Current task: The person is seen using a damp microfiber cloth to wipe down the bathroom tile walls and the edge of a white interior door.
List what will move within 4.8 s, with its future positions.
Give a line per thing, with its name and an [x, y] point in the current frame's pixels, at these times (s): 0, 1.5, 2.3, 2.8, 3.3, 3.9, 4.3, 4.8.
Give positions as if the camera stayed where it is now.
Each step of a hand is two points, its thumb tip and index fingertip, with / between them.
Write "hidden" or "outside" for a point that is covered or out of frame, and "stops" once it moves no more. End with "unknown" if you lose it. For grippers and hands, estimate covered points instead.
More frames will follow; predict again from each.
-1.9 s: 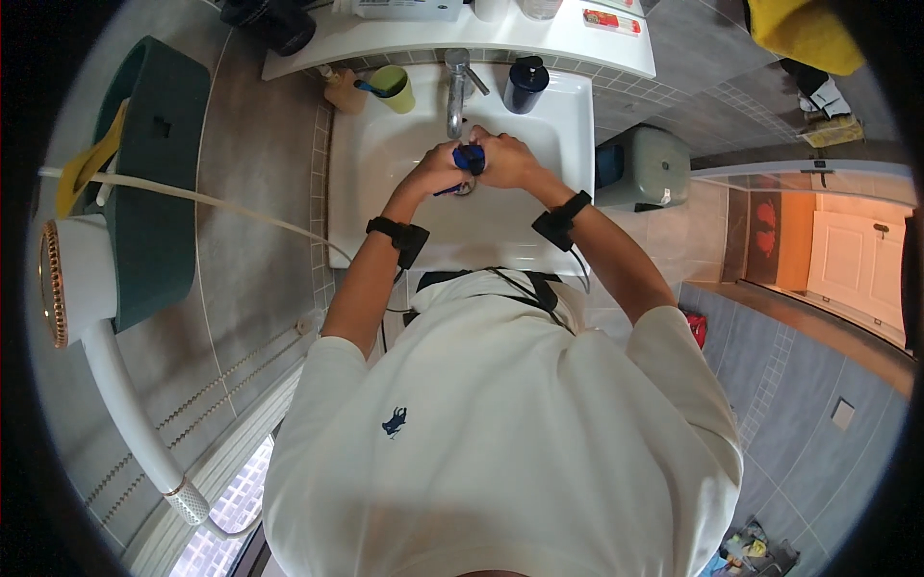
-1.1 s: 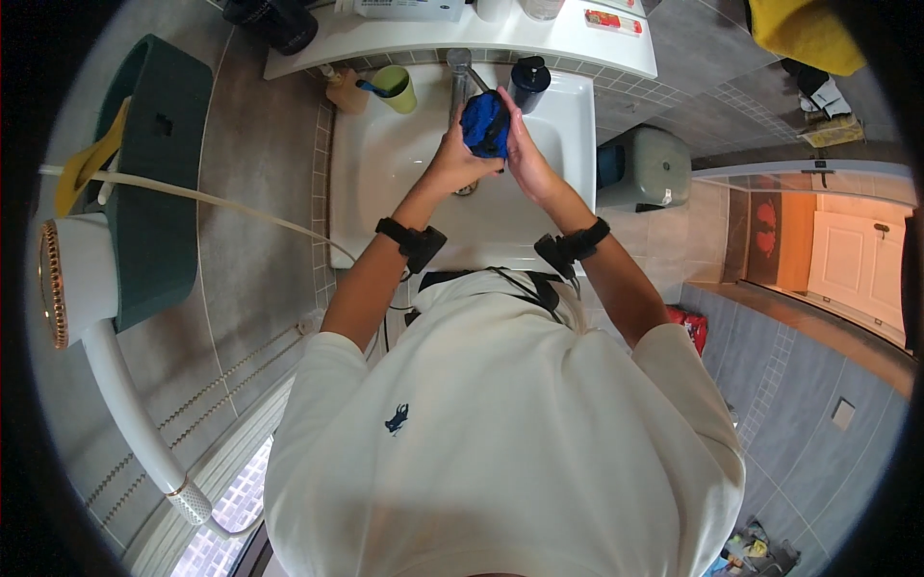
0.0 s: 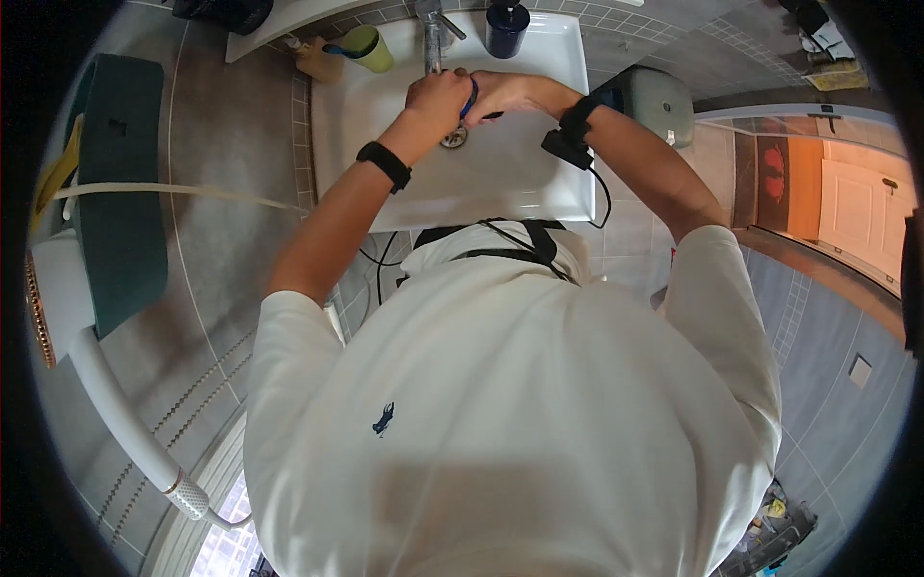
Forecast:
blue and gray microfiber cloth: [471, 98] [474, 118] [465, 118] [465, 112] [504, 124] [498, 125] [473, 100] [457, 108]
left hand: [454, 111]/[455, 85] [464, 143]/[502, 131] [447, 121]/[449, 110] [450, 120]/[452, 100] [484, 97]/[505, 84] [481, 107]/[485, 95] [458, 119]/[457, 101] [440, 129]/[436, 121]
right hand: [474, 128]/[479, 122] [483, 140]/[484, 142] [470, 148]/[477, 140] [467, 144]/[477, 136] [522, 69]/[460, 122] [495, 118]/[481, 135] [472, 130]/[473, 117] [457, 130]/[457, 102]

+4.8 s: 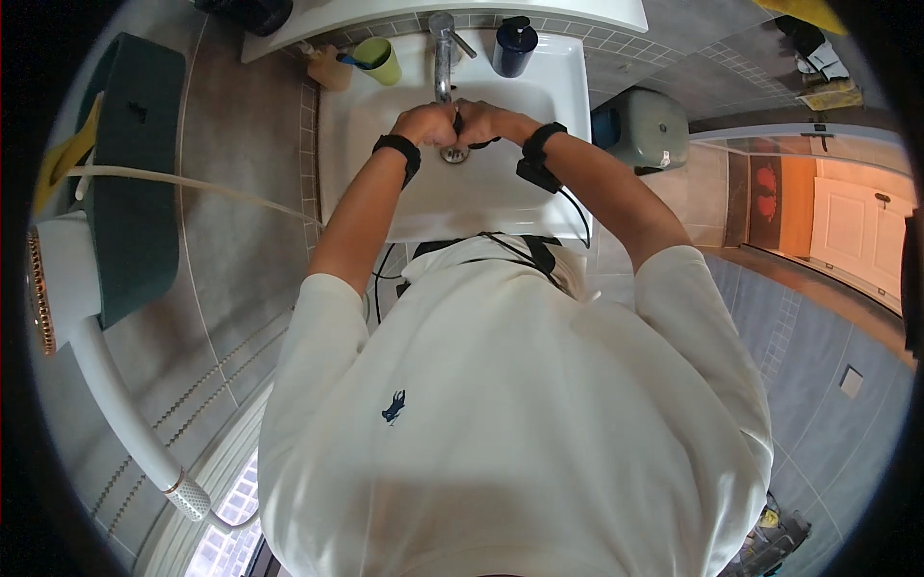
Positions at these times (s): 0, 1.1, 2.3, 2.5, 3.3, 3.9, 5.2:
blue and gray microfiber cloth: [459, 124] [499, 129] [494, 131] [486, 120] [470, 123] [463, 118] [485, 139]
left hand: [443, 144]/[438, 136] [473, 92]/[492, 78] [482, 118]/[499, 106] [469, 116]/[472, 103] [458, 142]/[454, 123] [440, 137]/[438, 131] [458, 142]/[456, 122]
right hand: [459, 145]/[459, 118] [513, 93]/[466, 125] [481, 155]/[484, 146] [468, 149]/[479, 136] [465, 149]/[476, 140] [472, 134]/[471, 117] [499, 108]/[470, 135]

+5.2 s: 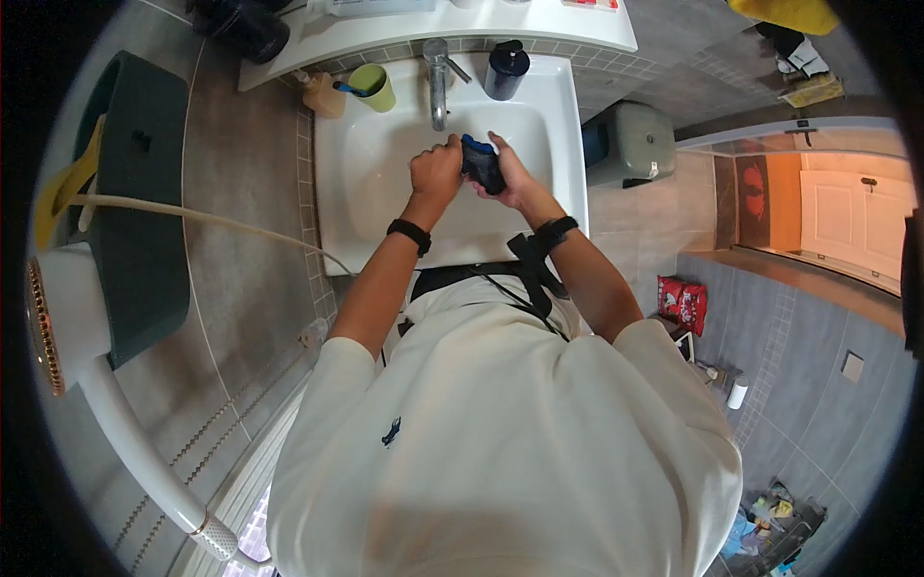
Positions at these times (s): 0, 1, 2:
blue and gray microfiber cloth: [481, 163] [453, 139] [553, 199]
left hand: [454, 167]/[452, 148] [460, 181]/[441, 165] [539, 204]/[535, 179]
right hand: [493, 132]/[466, 160] [465, 104]/[473, 129] [558, 202]/[572, 190]

